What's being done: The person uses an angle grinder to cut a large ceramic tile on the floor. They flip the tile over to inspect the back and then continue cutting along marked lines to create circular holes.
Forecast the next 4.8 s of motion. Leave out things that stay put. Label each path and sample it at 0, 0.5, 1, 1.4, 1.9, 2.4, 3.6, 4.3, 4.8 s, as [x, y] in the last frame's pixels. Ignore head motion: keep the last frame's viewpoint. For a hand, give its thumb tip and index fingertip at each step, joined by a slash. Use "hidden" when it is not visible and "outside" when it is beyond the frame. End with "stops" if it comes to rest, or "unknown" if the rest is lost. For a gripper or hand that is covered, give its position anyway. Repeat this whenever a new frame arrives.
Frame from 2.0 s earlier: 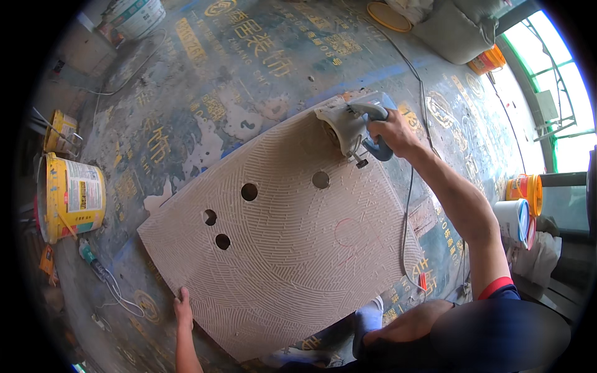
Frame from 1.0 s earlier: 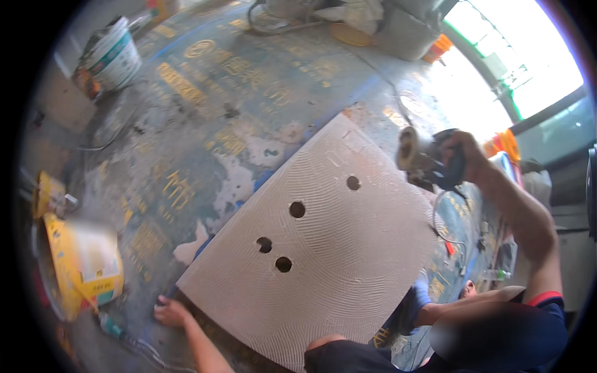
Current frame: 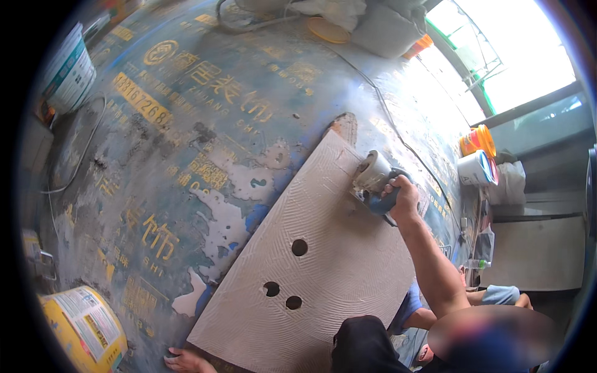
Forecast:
grey and blue handheld electric tile cutter: [379, 183] [380, 185] [378, 177] [366, 171] [363, 168] [405, 184] [377, 138] [373, 136] [411, 170]
left hand: [168, 348]/[164, 359] [171, 348]/[165, 358] [170, 348]/[165, 358] [171, 348]/[165, 358] [171, 348]/[166, 359] [170, 346]/[164, 357] [159, 345]/[155, 357] [159, 347]/[156, 358] [154, 345]/[151, 358]
right hand: [394, 180]/[393, 178] [399, 181]/[398, 177] [399, 174]/[397, 171] [386, 164]/[387, 164] [381, 160]/[382, 159] [433, 174]/[431, 174] [393, 136]/[392, 136] [387, 135]/[380, 129] [435, 164]/[428, 162]

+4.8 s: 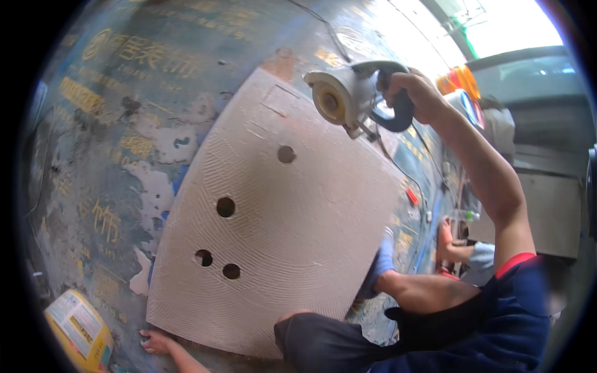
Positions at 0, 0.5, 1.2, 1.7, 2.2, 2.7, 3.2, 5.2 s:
grey and blue handheld electric tile cutter: [359, 98] [514, 255] [415, 192] [380, 159] [376, 155] [376, 158] [379, 165] [387, 200]
left hand: [139, 330]/[140, 343] [139, 318]/[140, 331] [160, 321]/[151, 330] [156, 329]/[148, 338] stops
right hand: [390, 89]/[382, 87] [533, 244]/[524, 233] [439, 173]/[434, 182] [394, 153]/[390, 155] [386, 152]/[384, 153] [386, 153]/[385, 156] [389, 157]/[389, 164] [396, 189]/[393, 195]

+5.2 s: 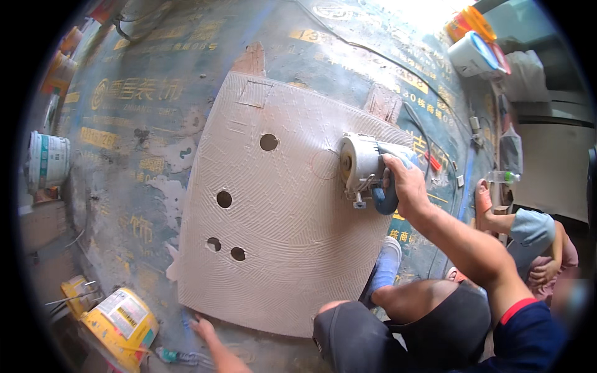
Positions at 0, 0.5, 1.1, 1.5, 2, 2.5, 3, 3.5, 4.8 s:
grey and blue handheld electric tile cutter: [373, 170] [384, 170] [377, 210] [374, 169] [372, 174] [372, 177] [370, 184] [362, 193] [338, 204]
left hand: [191, 317]/[188, 323] outside/[148, 370] [147, 296]/[161, 248] [330, 218]/[314, 235] [355, 206]/[351, 230] [348, 210]/[347, 225] [338, 208]/[332, 225] [331, 205]/[322, 221] [310, 191]/[299, 205]
right hand: [381, 156]/[381, 164] [391, 170]/[387, 176] [390, 207]/[392, 221] [389, 169]/[387, 178] [387, 167]/[384, 176] [383, 171]/[382, 183] [381, 179]/[377, 186] [379, 192]/[375, 199] [360, 212]/[355, 215]

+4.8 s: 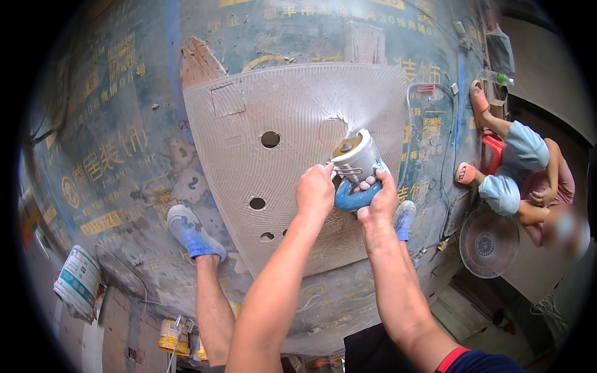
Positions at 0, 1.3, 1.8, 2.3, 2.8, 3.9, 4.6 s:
grey and blue handheld electric tile cutter: [358, 168] [358, 241] [275, 369] outside outside [348, 181] [343, 179]
left hand: [330, 165]/[324, 177] [131, 245]/[132, 250] [136, 345]/[137, 350] [57, 255]/[59, 258] unknown
right hand: [380, 171]/[376, 175] [397, 256]/[391, 258] outside outside outside [348, 196]/[347, 195] [344, 195]/[343, 193]

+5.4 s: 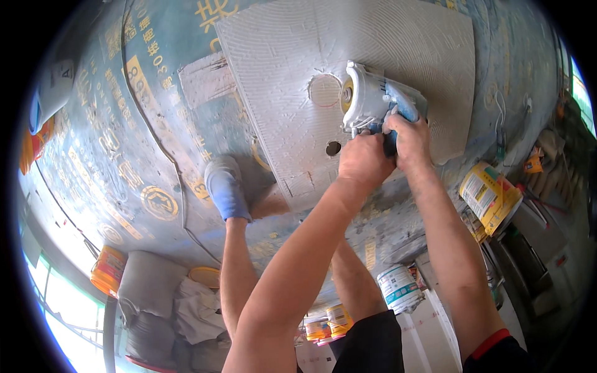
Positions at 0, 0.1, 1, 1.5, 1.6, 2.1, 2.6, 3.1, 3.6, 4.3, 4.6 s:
grey and blue handheld electric tile cutter: [379, 104] [379, 104] [366, 120] [358, 123] [355, 123] [347, 126] [351, 161] [455, 275] [514, 280] [510, 261] [534, 282]
left hand: [393, 157]/[380, 151] [390, 159]/[377, 152] [365, 178]/[354, 165] [349, 184]/[339, 168] [345, 186]/[338, 169] [330, 187]/[325, 168] [326, 223]/[323, 202] [251, 327]/[247, 308] [161, 318]/[152, 302] [178, 353]/[177, 344] [193, 356]/[188, 346]
right hand: [391, 121]/[391, 116] [389, 123]/[389, 118] [376, 136]/[379, 133] [369, 142]/[370, 142] [367, 144]/[369, 143] [358, 145]/[357, 145] [361, 188]/[365, 184] [461, 300]/[464, 286] [508, 299]/[512, 288] [505, 273]/[508, 262] [525, 305]/[533, 293]

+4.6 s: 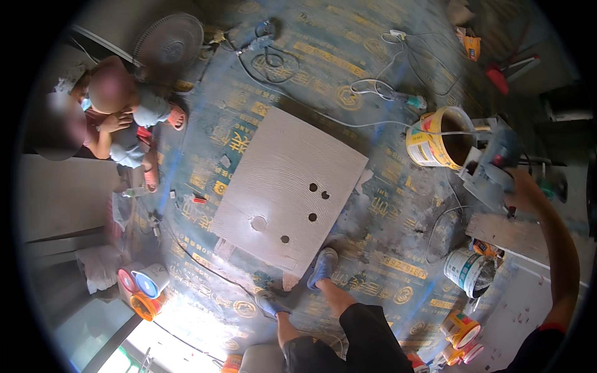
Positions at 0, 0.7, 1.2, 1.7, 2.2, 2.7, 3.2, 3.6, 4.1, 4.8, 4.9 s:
grey and blue handheld electric tile cutter: [492, 168] [400, 313] [300, 302] [278, 251] [278, 230] [277, 230] [276, 234] [273, 237] [270, 238] [262, 240] [261, 240]
left hand: outside/[270, 371] [211, 320]/[209, 315] [143, 266]/[145, 261] [176, 264]/[178, 261] [273, 265]/[272, 255] [277, 256]/[273, 248] [271, 259]/[264, 248] [264, 259]/[260, 246] [258, 259]/[257, 245] [246, 255]/[249, 240] [243, 254]/[248, 239]
right hand: [509, 196]/[510, 174] [435, 328]/[433, 316] [311, 309]/[313, 307] [278, 254]/[277, 255] [281, 234]/[281, 237] [279, 232]/[280, 233] [279, 237]/[279, 238] [277, 241]/[277, 243] [275, 243]/[274, 244] [270, 249]/[268, 249] [268, 250]/[266, 251]

